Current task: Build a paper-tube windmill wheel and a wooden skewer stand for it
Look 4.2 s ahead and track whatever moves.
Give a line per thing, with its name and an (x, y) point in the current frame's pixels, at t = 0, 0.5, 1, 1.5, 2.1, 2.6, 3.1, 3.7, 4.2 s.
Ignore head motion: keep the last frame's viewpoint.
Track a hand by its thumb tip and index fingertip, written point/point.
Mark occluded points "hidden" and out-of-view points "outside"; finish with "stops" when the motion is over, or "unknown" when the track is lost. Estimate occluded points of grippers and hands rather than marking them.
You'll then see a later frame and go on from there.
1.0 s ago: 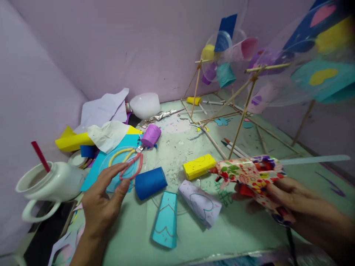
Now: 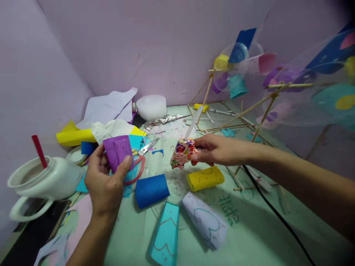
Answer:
floral hot glue gun: (184, 152) (184, 157) (183, 159) (183, 157) (183, 151) (183, 150) (214, 134) (241, 147) (275, 163)
purple paper tube: (118, 152) (120, 157) (120, 157) (121, 157) (120, 157) (120, 157) (120, 156) (131, 158) (146, 163)
left hand: (132, 153)/(109, 139) (134, 157)/(113, 143) (134, 158)/(114, 144) (135, 158)/(114, 144) (134, 157)/(113, 143) (134, 158)/(113, 143) (133, 157)/(110, 143) (145, 160)/(118, 143) (157, 170)/(135, 146)
right hand: (193, 162)/(195, 163) (195, 165)/(192, 163) (194, 165)/(192, 163) (194, 162)/(190, 161) (192, 156)/(189, 154) (190, 155)/(188, 153) (223, 147)/(224, 150) unknown

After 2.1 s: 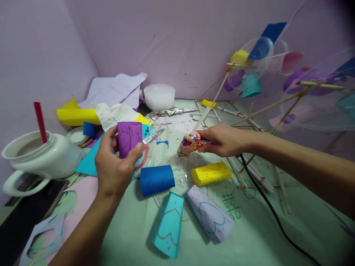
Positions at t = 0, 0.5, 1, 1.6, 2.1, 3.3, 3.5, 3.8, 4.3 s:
floral hot glue gun: (191, 143) (191, 142) (230, 128) (255, 145) (272, 158) stops
purple paper tube: (130, 139) (130, 139) (130, 138) (138, 141) (158, 147) (184, 147) (183, 150) (182, 153) (181, 154)
left hand: (142, 142)/(120, 125) (142, 142)/(120, 125) (142, 142)/(116, 124) (154, 146)/(126, 126) (169, 157)/(145, 130) (138, 143)/(121, 127) (137, 143)/(122, 128) stops
right hand: (201, 149)/(196, 147) (199, 148)/(196, 146) (240, 141)/(238, 146) unknown

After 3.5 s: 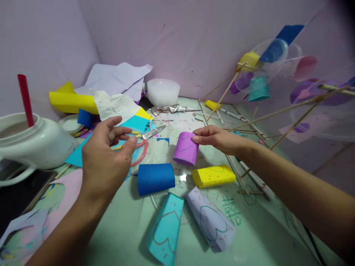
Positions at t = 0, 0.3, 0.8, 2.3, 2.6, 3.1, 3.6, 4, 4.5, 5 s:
left hand: (137, 136)/(122, 118) (138, 137)/(122, 119) (138, 138)/(123, 120) (140, 140)/(134, 127) (140, 141)/(134, 128) (140, 140)/(134, 129) (141, 141)/(134, 129) (143, 140)/(136, 131) (151, 161)/(148, 145) (162, 189)/(164, 168)
right hand: (190, 140)/(195, 147) (188, 144)/(194, 150) (187, 144)/(191, 151) (198, 140)/(195, 143) (194, 145)/(191, 148) (192, 148)/(191, 151) (189, 147)/(188, 150) (189, 147)/(186, 146) (236, 175)/(228, 154) (206, 232)/(201, 178)

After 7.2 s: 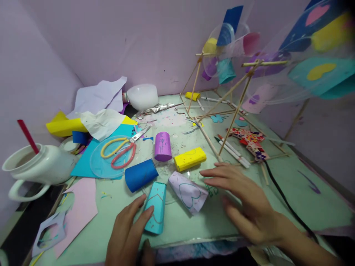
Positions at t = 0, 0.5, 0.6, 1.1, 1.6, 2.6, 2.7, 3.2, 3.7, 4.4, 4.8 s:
purple paper tube: (163, 146) (162, 145) (162, 146) (162, 146) (172, 143) stops
dark blue paper tube: (141, 175) (141, 175) (141, 174) (141, 174) (144, 155) stops
turquoise paper tube with hearts: (155, 208) (154, 207) (154, 206) (154, 205) (144, 184) stops
lavender paper tube with heart: (188, 192) (186, 192) (186, 191) (187, 191) (173, 190) stops
clear plastic lid: (166, 171) (165, 170) (165, 170) (166, 170) (165, 164) stops
left hand: (143, 235)/(153, 209) (147, 211)/(150, 196) (149, 207)/(149, 200) (142, 217)/(145, 196) (127, 201)/(119, 184) (135, 196)/(134, 189) (134, 197)/(131, 190) (144, 188)/(138, 172) (151, 177)/(147, 168) (152, 171)/(151, 168) (152, 179)/(146, 163)
right hand: (222, 197)/(201, 180) (193, 189)/(190, 185) (192, 188)/(192, 187) (202, 193)/(199, 188) (217, 179)/(209, 161) (211, 168)/(207, 155) (203, 164)/(199, 153) (188, 174)/(188, 151) (188, 147)/(178, 151) (186, 151)/(177, 153) (188, 149)/(178, 152)

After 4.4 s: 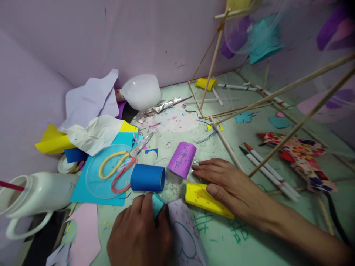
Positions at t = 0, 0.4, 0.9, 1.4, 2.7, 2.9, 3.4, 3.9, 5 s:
clear plastic lid: (111, 171) (111, 171) (111, 171) (111, 171) (111, 171) (111, 171) (113, 171) (62, 170) (168, 196)
left hand: (157, 205)/(156, 199) (157, 223)/(147, 202) (184, 257)/(177, 230) (186, 249)/(179, 221) (99, 258)/(103, 233) (83, 238)/(92, 216) (99, 165)/(92, 170) (7, 158)/(27, 158) (131, 199)/(129, 181)
right hand: (202, 187)/(189, 177) (206, 186)/(190, 177) (199, 217)/(191, 187) (189, 203)/(189, 183) (205, 204)/(191, 167) (252, 195)/(230, 169) (269, 219)/(250, 199) (267, 219)/(252, 202) (195, 180)/(191, 164)

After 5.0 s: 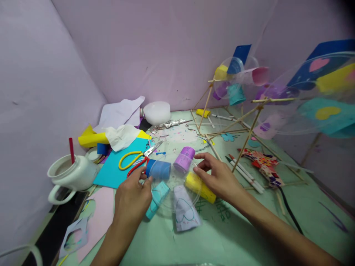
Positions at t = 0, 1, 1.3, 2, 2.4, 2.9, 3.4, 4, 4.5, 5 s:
clear plastic lid: (174, 184) (175, 175) (177, 180) (176, 178) stops
left hand: (150, 177)/(147, 168) (168, 184)/(170, 165) (169, 189)/(171, 169) (168, 188)/(171, 169) (160, 181)/(164, 167) (143, 167)/(145, 164) (166, 184)/(167, 171) (168, 185)/(168, 171) (163, 182)/(162, 170) (173, 192)/(174, 176)
right hand: (195, 167)/(193, 159) (183, 175)/(174, 160) (184, 181)/(174, 163) (183, 180)/(174, 163) (182, 181)/(174, 163) (180, 180)/(173, 163) (181, 180)/(173, 163) (181, 180)/(174, 163) (224, 215)/(214, 208) outside/(187, 261)

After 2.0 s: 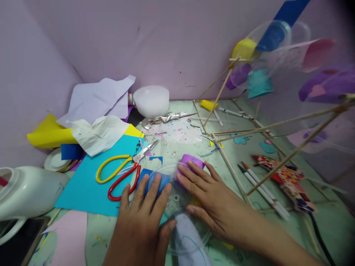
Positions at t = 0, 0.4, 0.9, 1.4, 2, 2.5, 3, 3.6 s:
clear plastic lid: (176, 198) (177, 200) (175, 200) (176, 201) (175, 201) (179, 208) (178, 206) (178, 204)
left hand: (166, 215)/(170, 186) (155, 212)/(161, 187) (127, 198)/(131, 186) (165, 216)/(165, 195) (167, 217)/(167, 193) (160, 219)/(159, 197) (175, 232)/(177, 203) (174, 230)/(176, 202)
right hand: (187, 205)/(174, 177) (186, 207)/(174, 178) (185, 208)/(174, 178) (186, 209)/(174, 179) (185, 209)/(175, 179) outside outside outside

